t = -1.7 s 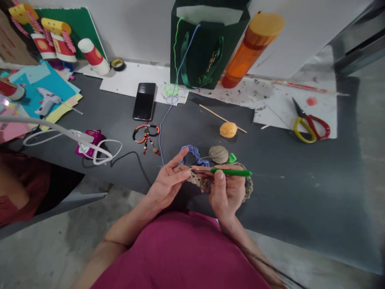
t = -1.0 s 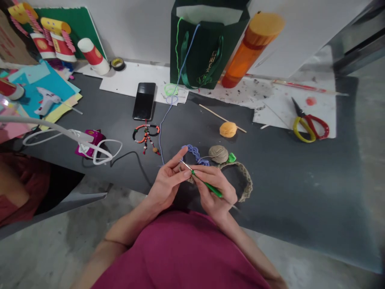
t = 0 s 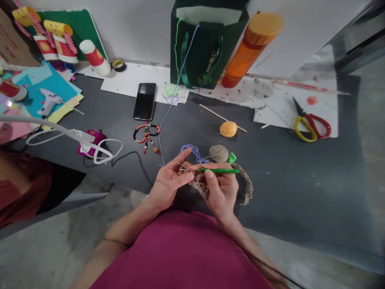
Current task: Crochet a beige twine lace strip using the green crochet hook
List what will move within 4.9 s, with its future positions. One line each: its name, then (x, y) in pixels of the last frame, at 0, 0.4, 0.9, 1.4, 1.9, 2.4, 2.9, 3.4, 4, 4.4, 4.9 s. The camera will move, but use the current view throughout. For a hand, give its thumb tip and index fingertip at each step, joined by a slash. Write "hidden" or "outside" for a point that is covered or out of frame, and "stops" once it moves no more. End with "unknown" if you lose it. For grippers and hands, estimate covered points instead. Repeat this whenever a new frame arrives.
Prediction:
green crochet hook: (220, 171) (214, 180) (221, 165) (210, 188) (230, 170) (213, 180) (218, 165) (229, 162) (234, 170) (220, 187) (221, 193)
beige crocheted lace strip: (200, 184) (238, 169) (201, 189) (237, 168) (193, 184) (237, 168) (203, 180) (204, 180) (203, 181) (239, 170) (236, 168)
left hand: (197, 175)/(191, 150) (193, 172)/(188, 149) (196, 174)/(194, 154) (195, 171)/(190, 151) (194, 173)/(194, 156) (197, 171)/(186, 145) (200, 178)/(194, 152) (198, 177)/(197, 155) (198, 175)/(199, 158) (197, 172)/(194, 154) (195, 174)/(198, 157)
right hand: (202, 170)/(201, 170) (200, 176)/(199, 174) (211, 166)/(207, 168) (194, 178)/(192, 175) (217, 169)/(215, 169) (198, 173)/(197, 172) (211, 166)/(208, 167) (221, 164)/(217, 167) (219, 172)/(217, 174) (205, 183)/(195, 181) (201, 183)/(201, 178)

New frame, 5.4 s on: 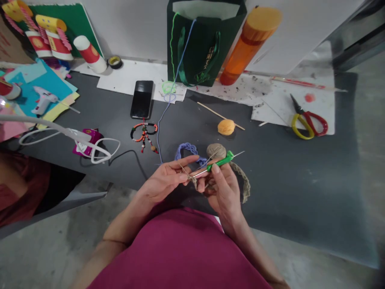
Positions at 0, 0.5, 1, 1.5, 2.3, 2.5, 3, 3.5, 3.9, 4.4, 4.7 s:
green crochet hook: (219, 163) (226, 176) (220, 174) (228, 166) (211, 178) (216, 178) (232, 183) (234, 188) (226, 170) (214, 180) (219, 239)
beige crocheted lace strip: (238, 170) (196, 181) (239, 173) (208, 185) (234, 169) (231, 167) (224, 166) (223, 165) (206, 198) (239, 170) (207, 180)
left hand: (192, 177)/(198, 158) (196, 181)/(191, 150) (198, 173)/(197, 152) (192, 175)/(198, 158) (194, 170)/(193, 154) (194, 173)/(195, 154) (196, 175)/(199, 160) (197, 180)/(200, 165) (196, 186)/(205, 172) (194, 174)/(197, 160) (197, 205)/(211, 198)
right hand: (210, 164)/(206, 167) (212, 176)/(212, 176) (205, 171)/(204, 170) (218, 165)/(214, 168) (198, 174)/(196, 173) (201, 174)/(201, 172) (214, 179)/(215, 178) (213, 182)/(213, 180) (217, 170)/(213, 173) (200, 173)/(200, 168) (209, 162)/(203, 156)

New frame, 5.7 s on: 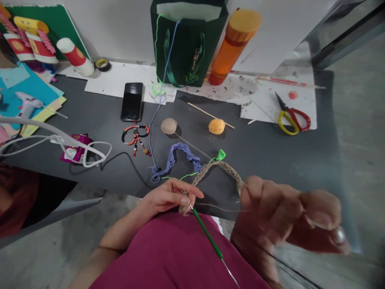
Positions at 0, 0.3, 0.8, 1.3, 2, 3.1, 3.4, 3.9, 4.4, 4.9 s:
green crochet hook: (208, 234) (201, 234) (200, 229) (201, 228) (203, 224) (203, 224) (204, 223) (204, 216) (195, 209) (198, 169)
beige crocheted lace strip: (214, 163) (196, 179) (210, 161) (212, 161) (203, 169) (221, 163) (220, 164) (196, 168) (176, 195) (177, 175)
beige twine ball: (169, 126) (163, 116) (163, 116) (163, 116) (144, 114) (181, 123) (176, 123) (172, 122) (174, 113) (174, 113)
left hand: (189, 203)/(201, 197) (186, 201)/(199, 198) (185, 202)/(198, 199) (186, 200)/(199, 197) (188, 199)/(199, 196) (189, 199)/(200, 196) (190, 199)/(199, 196) (188, 195)/(198, 190) (178, 185)/(187, 182) (178, 165)/(171, 138)
right hand: (325, 233)/(294, 224) (193, 157)/(189, 157) (170, 144)/(164, 139) (170, 142)/(171, 144) (241, 166)/(239, 172) (185, 143)/(187, 141) (188, 141)/(186, 145) (199, 131)/(200, 139) (190, 175)/(189, 172) (182, 169)/(183, 166)

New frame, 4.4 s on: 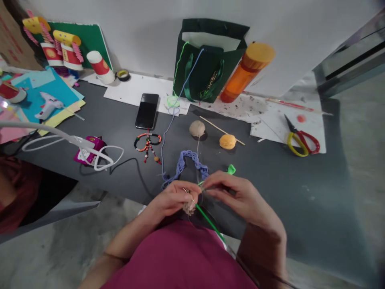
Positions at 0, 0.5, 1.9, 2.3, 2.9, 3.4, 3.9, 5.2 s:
green crochet hook: (209, 222) (215, 181) (221, 192) (223, 177) (222, 174) (225, 173) (222, 172) (227, 169)
beige crocheted lace strip: (190, 206) (193, 186) (240, 190) (203, 186) (205, 187) stops
left hand: (194, 196)/(200, 194) (194, 175)/(187, 148) (201, 177)/(179, 145) (201, 180)/(182, 146) (195, 178)/(187, 151) (193, 180)/(189, 153) (193, 178)/(189, 154) (193, 181)/(192, 156)
right hand: (205, 187)/(205, 184) (199, 180)/(200, 178) (202, 178)/(202, 178) (205, 174)/(203, 174) (210, 172)/(209, 173) (212, 172)/(210, 172) (210, 170)/(208, 171) (216, 168)/(213, 171)

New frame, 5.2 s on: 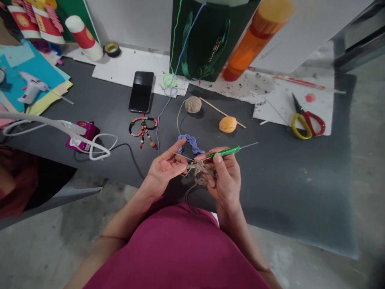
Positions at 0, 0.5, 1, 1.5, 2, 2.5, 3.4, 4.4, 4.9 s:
green crochet hook: (225, 153) (226, 150) (227, 152) (225, 153) (228, 156) (228, 158) (227, 174) (227, 175) (221, 159)
right hand: (213, 151)/(210, 155) (216, 150)/(213, 156) (213, 152)/(210, 158) (211, 154)/(209, 159) (211, 157)/(210, 159) (211, 159)/(209, 161) (201, 169)/(194, 169) (205, 170)/(204, 167) (209, 159)/(204, 161)

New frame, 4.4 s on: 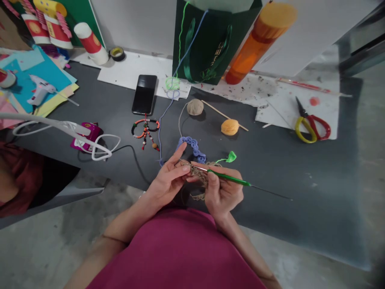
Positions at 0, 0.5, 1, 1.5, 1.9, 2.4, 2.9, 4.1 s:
green crochet hook: (229, 177) (222, 161) (212, 186) (233, 170) (220, 167) (223, 168) (222, 168) (203, 169)
beige crocheted lace strip: (199, 174) (203, 178) (193, 184) (200, 177) (198, 174) (200, 174) (200, 175) (185, 175)
left hand: (191, 167)/(189, 143) (193, 172)/(191, 148) (193, 169)/(187, 144) (194, 170)/(193, 149) (197, 175)/(193, 148) (196, 171)/(189, 145) (195, 171)/(187, 143) (183, 169)/(166, 137)
right hand: (206, 173)/(206, 169) (210, 161)/(206, 163) (194, 173)/(193, 172) (214, 168)/(212, 168) (206, 164)/(203, 166) (207, 166)/(206, 167) (207, 165)/(204, 166) (189, 169)/(190, 169)

